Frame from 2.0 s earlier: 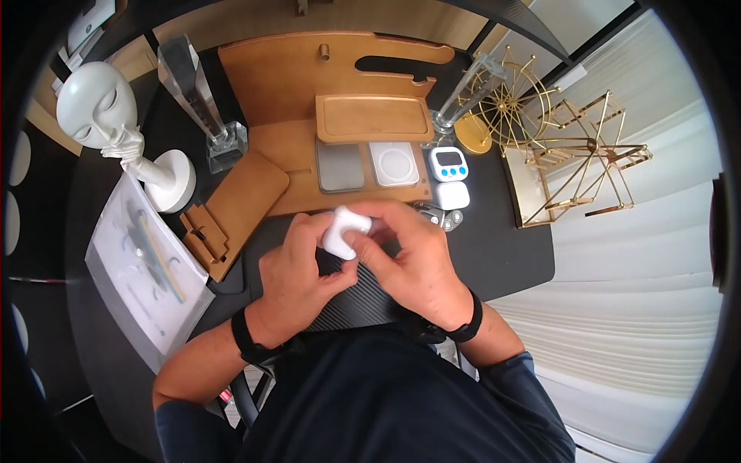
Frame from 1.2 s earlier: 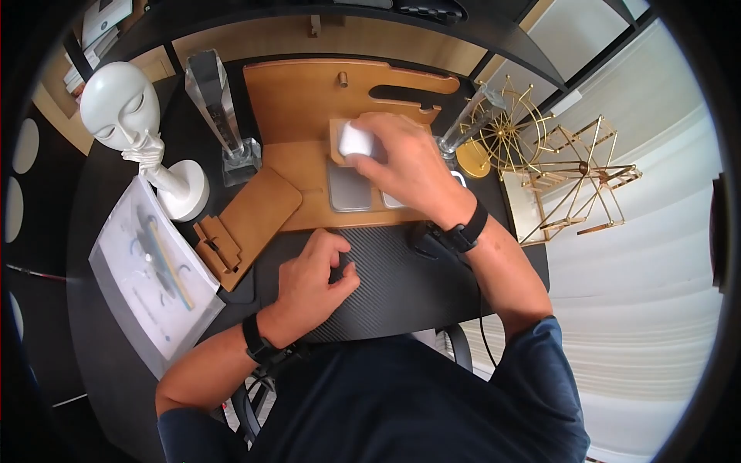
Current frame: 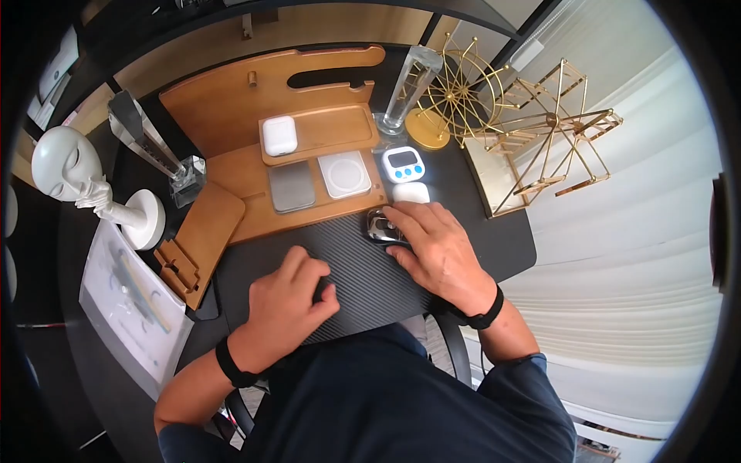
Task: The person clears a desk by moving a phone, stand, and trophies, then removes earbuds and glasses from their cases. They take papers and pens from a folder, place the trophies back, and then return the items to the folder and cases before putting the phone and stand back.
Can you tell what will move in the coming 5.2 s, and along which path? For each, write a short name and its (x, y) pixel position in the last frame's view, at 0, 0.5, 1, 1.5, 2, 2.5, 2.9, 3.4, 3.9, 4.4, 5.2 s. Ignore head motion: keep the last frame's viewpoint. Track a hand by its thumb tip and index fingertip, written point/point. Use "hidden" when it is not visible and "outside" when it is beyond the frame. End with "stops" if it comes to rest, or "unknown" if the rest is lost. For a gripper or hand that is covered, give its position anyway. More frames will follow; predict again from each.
black and silver earbud case: (384, 226) (346, 267) (338, 257) (339, 254) (339, 254) (334, 253) (332, 250) (337, 155) (319, 126) stops
small silver earbuds: hidden (418, 220) (408, 225) (381, 234) (373, 241) (337, 241) hidden hidden hidden hidden hidden
left hand: (328, 289)/(322, 274) (353, 286)/(341, 237) (347, 276)/(333, 234) (353, 275)/(335, 234) (349, 273)/(333, 231) (346, 270)/(326, 232) (346, 265)/(315, 229) (335, 256)/(314, 222) (331, 257)/(319, 235) (330, 256)/(321, 239) (331, 256)/(325, 241)
right hand: (398, 253)/(391, 211) (422, 232)/(433, 210) (402, 235)/(420, 218) (381, 251)/(395, 230) (369, 252)/(380, 228) (344, 258)/(349, 236) (334, 264)/(337, 228) (349, 148)/(342, 131) (324, 113)/(329, 99) (330, 113)/(328, 98) (399, 211)/(416, 179)

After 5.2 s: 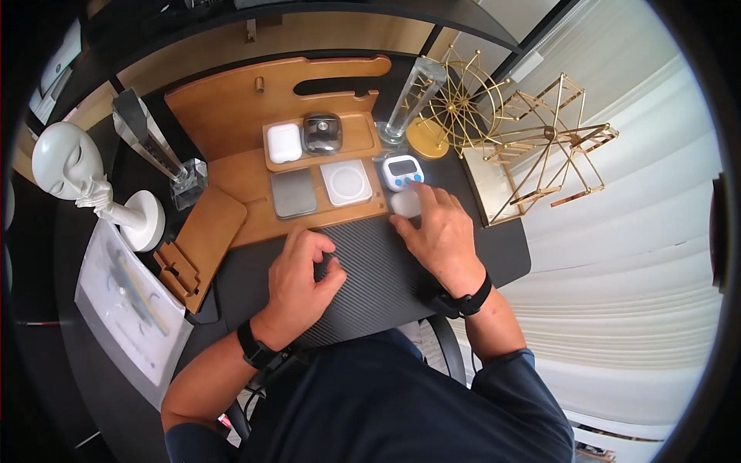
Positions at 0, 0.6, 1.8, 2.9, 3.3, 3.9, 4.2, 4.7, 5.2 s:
white rounded earbud case: (405, 204) (372, 144) (357, 131) stops
white digital timer with blue buttons: (403, 172) (403, 172) (399, 170) (348, 185) (342, 184) (342, 184) (345, 183) (351, 182) (351, 182)
left hand: (332, 262)/(327, 248) (332, 262)/(326, 250) (331, 262)/(327, 251) (334, 263)/(326, 252) (334, 264)/(327, 253) (331, 263)/(327, 252) (332, 264)/(327, 255) (201, 296)/(174, 249) (198, 302)/(162, 246)
right hand: (399, 219)/(416, 188) (379, 163)/(377, 126) (403, 176)/(408, 156) (339, 200)/(364, 173) (334, 207)/(358, 173) (336, 202)/(356, 173) (337, 202)/(358, 171) (352, 205)/(368, 210) (381, 183)/(402, 199)

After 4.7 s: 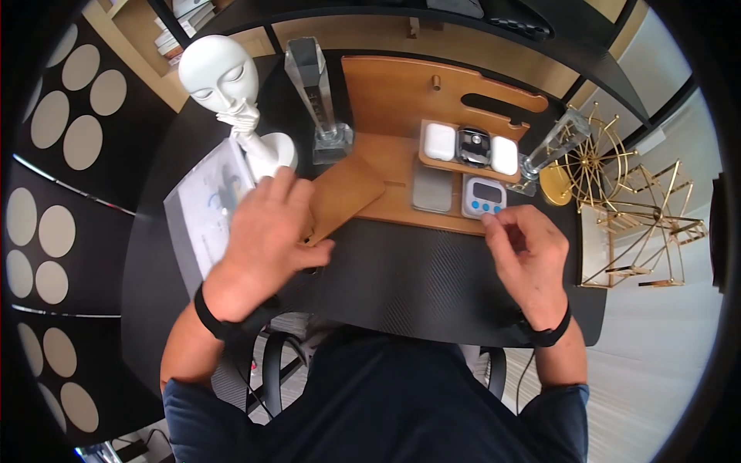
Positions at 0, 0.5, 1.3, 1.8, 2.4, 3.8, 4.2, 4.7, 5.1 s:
wooden phone stand: (336, 197) (329, 200) (329, 201) (332, 200) (334, 200) (376, 123) stops
clear plastic folder: (212, 214) (212, 214) (212, 214) (212, 214) (212, 214) (212, 214) (212, 214) (212, 214) (223, 227)
left hand: (315, 245)/(310, 193) (303, 249)/(290, 188) (297, 246)/(285, 202) (303, 250)/(296, 193) (332, 243)/(301, 184) (408, 150)/(348, 129) (410, 141)/(346, 133) (276, 206)/(243, 209) (230, 249)/(211, 236)
right hand: (490, 218)/(501, 227) (514, 209)/(526, 230) (505, 218)/(517, 237) (507, 217)/(520, 237) (506, 220)/(519, 238) (502, 220)/(513, 237) (501, 221)/(511, 237) (503, 222)/(515, 241) (443, 257)/(454, 260)

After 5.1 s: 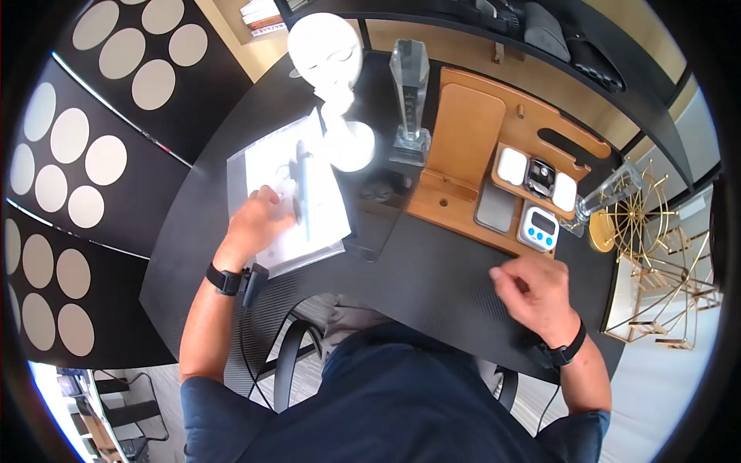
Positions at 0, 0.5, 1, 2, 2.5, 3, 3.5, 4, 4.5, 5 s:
clear plastic folder: (289, 197) (276, 195) (281, 194) (258, 201) (246, 213) (230, 232) (234, 216) (229, 244) (241, 249) (239, 240)
printed paper sheets: (295, 192) (295, 192) (294, 190) (302, 182) (256, 149) (232, 181) (298, 179) (287, 201) (268, 225) (238, 241)
left hand: (291, 219)/(273, 203) (299, 230)/(282, 197) (300, 208)/(281, 199) (288, 200)/(264, 176) (279, 216)/(262, 182) (277, 225)/(266, 201) (229, 209)/(211, 190) (241, 238)/(221, 218) (259, 231)/(245, 212) (265, 229)/(253, 203)
right hand: (497, 271)/(506, 275) (319, 221)/(320, 203) (335, 196)/(350, 197) (338, 189)/(345, 188) (325, 152)/(327, 146) (288, 133)/(288, 139) (352, 157)/(356, 161) (348, 174)/(348, 181) (315, 217)/(318, 224) (289, 244)/(296, 246)

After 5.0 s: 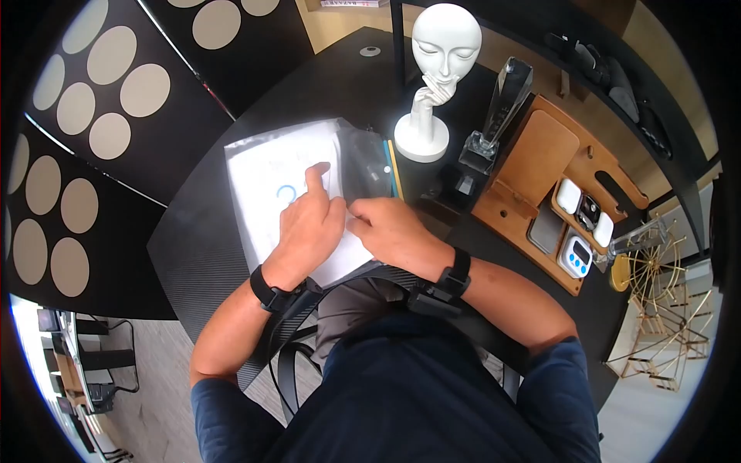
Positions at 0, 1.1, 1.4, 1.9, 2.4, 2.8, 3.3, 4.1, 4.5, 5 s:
clear plastic folder: (299, 205) (275, 209) (280, 211) (278, 210) (280, 204) (274, 203) stops
printed paper sheets: (296, 206) (264, 208) stops
blue and yellow pencils: (393, 169) (383, 178) (375, 182) (306, 167) (272, 181) (197, 215) stops
two black pens: (371, 165) (371, 165) (371, 165) (371, 165) (371, 165) (371, 165) (379, 162) (360, 174) (369, 167) (308, 168)
left hand: (334, 200)/(321, 169) (281, 206)/(271, 185) (287, 208)/(275, 188) (287, 205)/(274, 184) (281, 200)/(269, 180) (269, 195)/(261, 177) stops
right hand: (352, 221)/(356, 224) (392, 178)/(405, 180) (383, 188)/(397, 189) (327, 167)/(344, 185) (284, 203)/(307, 213) (374, 153)/(388, 157) (382, 164)/(396, 165) (372, 179)/(386, 176) (382, 181)/(397, 181) (312, 184)/(331, 187)

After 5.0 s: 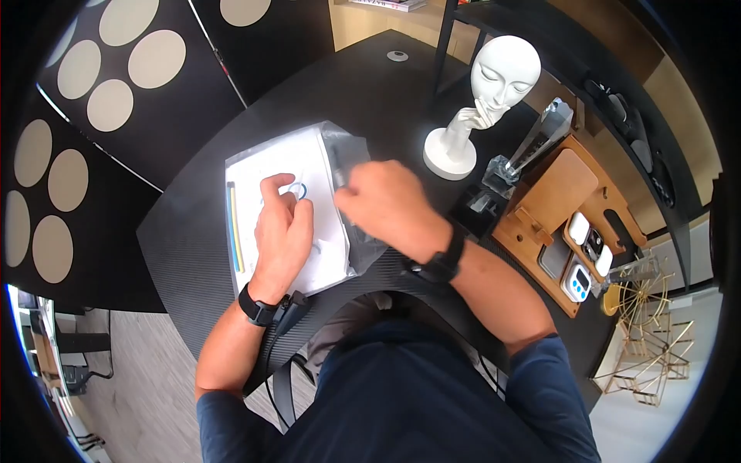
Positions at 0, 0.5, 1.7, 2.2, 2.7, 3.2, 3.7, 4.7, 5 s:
clear plastic folder: (298, 210) (298, 207) (305, 216) (310, 212) (363, 226) (454, 186) (620, 80) (623, 92) (610, 82)
printed paper sheets: (288, 212) (288, 212) (302, 216) (307, 212) (367, 232) (485, 195) (631, 85) (632, 97) (617, 86)
blue and yellow pencils: (234, 227) (234, 227) (248, 215) (254, 219) (328, 298) (581, 270) (617, 135) (650, 120) (625, 95)
two black pens: (340, 174) hidden (302, 214) (304, 215) (352, 245) (448, 232) (618, 139) (630, 113) (612, 90)
left hand: (300, 202)/(288, 182) (294, 200)/(282, 177) (266, 242)/(238, 233) (267, 245)/(242, 230) (317, 159)/(325, 148) (356, 123)/(351, 124) unknown
right hand: (344, 192)/(361, 197) (373, 184)/(392, 181) (348, 190)/(357, 197) (342, 208)/(343, 185) (405, 202)/(392, 170) (526, 219)/(527, 204) (661, 175)/(646, 177) (658, 124)/(642, 133) (659, 157)/(647, 153)

